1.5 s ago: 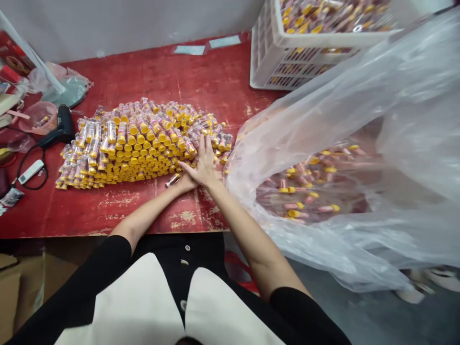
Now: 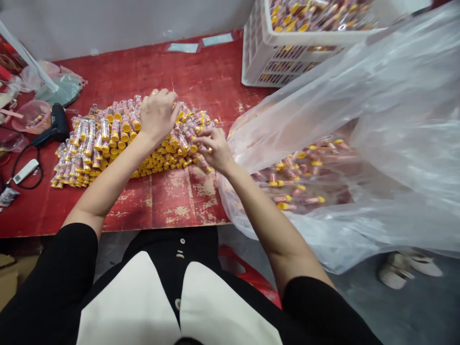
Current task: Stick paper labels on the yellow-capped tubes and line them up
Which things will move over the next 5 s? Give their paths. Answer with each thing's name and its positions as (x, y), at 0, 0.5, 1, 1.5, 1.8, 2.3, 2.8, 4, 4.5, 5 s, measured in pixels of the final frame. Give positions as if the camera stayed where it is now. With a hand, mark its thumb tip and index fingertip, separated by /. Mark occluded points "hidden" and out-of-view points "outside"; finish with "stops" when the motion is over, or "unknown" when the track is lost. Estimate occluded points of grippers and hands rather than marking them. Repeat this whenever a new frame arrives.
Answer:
large clear plastic bag of tubes: (334, 158) (334, 158) (334, 158) (334, 158) (334, 158) (334, 158) (285, 175) (250, 196) (332, 154) (364, 149)
stack of printed paper labels: (9, 196) (9, 196) (9, 196) (9, 196) (9, 196) (9, 196) (9, 196) hidden hidden (152, 180)
yellow-capped tube: hidden hidden (208, 159) (208, 159) (202, 164) (185, 123) hidden hidden hidden hidden
left hand: (182, 108)/(175, 108) (132, 155)/(134, 152) (138, 179)/(140, 177) (157, 187)/(158, 184) (198, 185)/(195, 164) (169, 190)/(170, 178) (136, 207)/(137, 199) unknown
right hand: (199, 148)/(191, 144) (205, 147)/(201, 144) (204, 169)/(209, 166) (209, 161)/(204, 149) (203, 166)/(202, 156) (185, 121)/(192, 106) (231, 163)/(228, 160) (204, 209)/(203, 199) (237, 176)/(270, 165) (250, 144)/(253, 132)

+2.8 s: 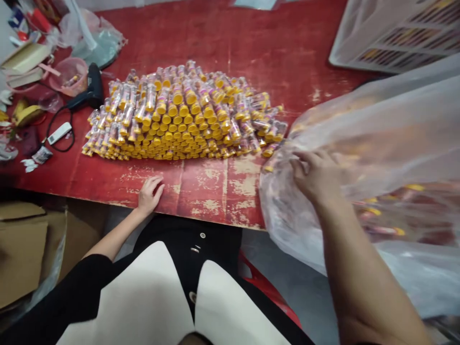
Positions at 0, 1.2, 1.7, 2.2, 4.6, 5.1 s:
large clear plastic bag of tubes: (374, 187) (306, 202) outside outside hidden hidden
stack of printed paper labels: (42, 154) hidden hidden (192, 162) (263, 173) (270, 173)
right hand: (292, 159)/(286, 154) (236, 204)/(236, 193) (294, 175)/(348, 170) (327, 138)/(336, 123) unknown

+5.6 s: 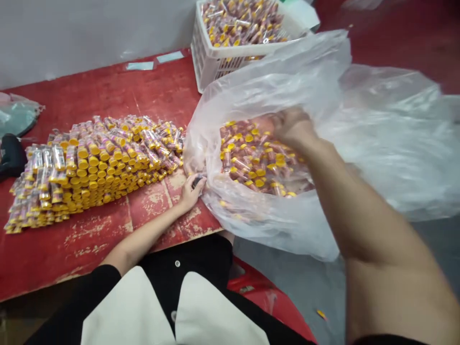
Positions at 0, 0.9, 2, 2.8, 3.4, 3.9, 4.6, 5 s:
large clear plastic bag of tubes: (298, 149) (255, 184) stops
stack of printed paper labels: (196, 182) (167, 231) (149, 242) (184, 219) (185, 236) (197, 246) (241, 246) (208, 245)
left hand: (204, 180)/(203, 179) (165, 223)/(170, 222) (145, 232)/(156, 222) (121, 229)/(125, 219) (181, 237)/(180, 229) (192, 245)/(191, 246) (226, 271)/(223, 255) (203, 239)/(212, 243)
right hand: (264, 124)/(260, 121) (171, 242)/(168, 222) (153, 243)/(156, 233) (189, 224)/(192, 216) (188, 237)/(189, 228) (198, 244)/(202, 237) (243, 253)/(246, 248) (222, 263)/(223, 248)

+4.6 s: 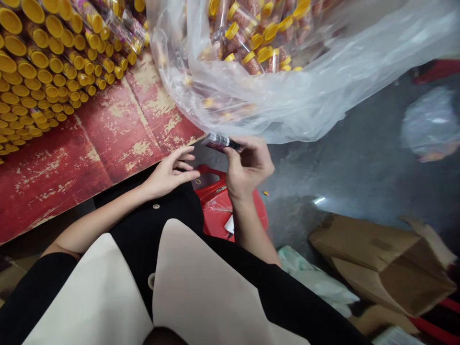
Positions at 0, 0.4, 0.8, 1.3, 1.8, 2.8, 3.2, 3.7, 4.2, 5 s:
large clear plastic bag of tubes: (280, 58) (280, 58) (280, 58) (280, 58) (280, 58) (280, 58) outside outside stops
stack of printed paper labels: (223, 143) (185, 153) (178, 154) (173, 155) (170, 162) (145, 146) (135, 132) (133, 124) (119, 131) (123, 141)
yellow-capped tube: hidden hidden hidden hidden hidden hidden hidden (238, 11) (177, 120) (182, 139)
single printed paper label: hidden hidden hidden hidden hidden (157, 144) (161, 128) (159, 115) (146, 125) (157, 139)
left hand: (206, 172)/(202, 159) (179, 148)/(190, 149) (171, 145)/(183, 148) (169, 152)/(178, 146) (175, 158)/(178, 161) (150, 128)/(156, 131) (149, 116)/(146, 130) (147, 103)/(144, 121) (129, 111)/(131, 127) (138, 129)/(142, 138)
right hand: (225, 149)/(227, 144) (201, 166)/(202, 152) (189, 163)/(184, 157) (183, 157)/(184, 149) (174, 162)/(171, 142) (163, 137)/(162, 142) (196, 83)/(194, 86) (203, 43)/(211, 41) (176, 134)/(176, 116) (179, 151)/(179, 133)

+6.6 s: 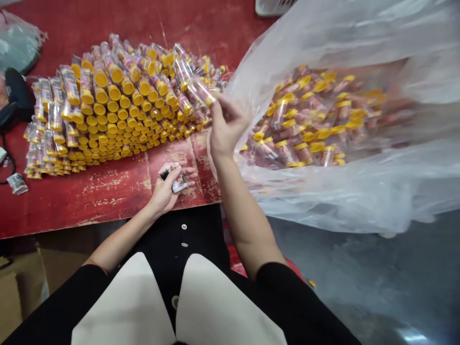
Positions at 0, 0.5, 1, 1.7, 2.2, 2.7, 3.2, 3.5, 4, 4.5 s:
stack of printed paper labels: (174, 177) (176, 177) (182, 175) (166, 175) (177, 172) (168, 182) (171, 183) (167, 185) (169, 187) (170, 186)
yellow-capped tube: hidden hidden (215, 166) (191, 63) (279, 87) (200, 66) (201, 77) (201, 129) (203, 134) (203, 74)
yellow-capped tube: hidden hidden hidden (172, 64) (237, 96) (179, 78) hidden hidden hidden hidden
left hand: (184, 166)/(185, 164) (186, 166)/(185, 166) (194, 162)/(188, 166) (175, 163)/(170, 168) (189, 160)/(183, 163) (182, 169)/(174, 172) (183, 172)/(176, 174) (178, 173)/(172, 175) (181, 177)/(175, 178) (182, 176)/(176, 177)
right hand: (208, 102)/(202, 97) (256, 130)/(263, 130) (234, 139)/(205, 142) (169, 73)/(171, 67) (252, 78)/(243, 86) (180, 83)/(184, 80) (198, 89)/(193, 89) (199, 135)/(196, 128) (201, 144)/(198, 138) (179, 90)/(193, 90)

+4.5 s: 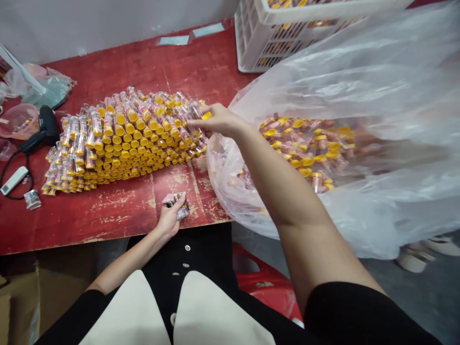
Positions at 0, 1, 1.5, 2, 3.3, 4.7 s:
stack of printed paper labels: (176, 205) (183, 193) (190, 193) (193, 194) (193, 205) (193, 187)
yellow-capped tube: (204, 116) (217, 188) (232, 195) (229, 196) (221, 215) hidden
single printed paper label: hidden (199, 191) (210, 189) hidden (207, 194) hidden
left hand: (187, 196)/(182, 197) (196, 179)/(192, 181) (204, 184)/(195, 190) (219, 186)/(199, 193) (213, 198)/(204, 201) (207, 182)/(200, 182)
right hand: (185, 126)/(196, 126) (199, 187)/(203, 192) (211, 190)/(211, 190) (218, 191)/(214, 195) (230, 228)/(228, 216) unknown

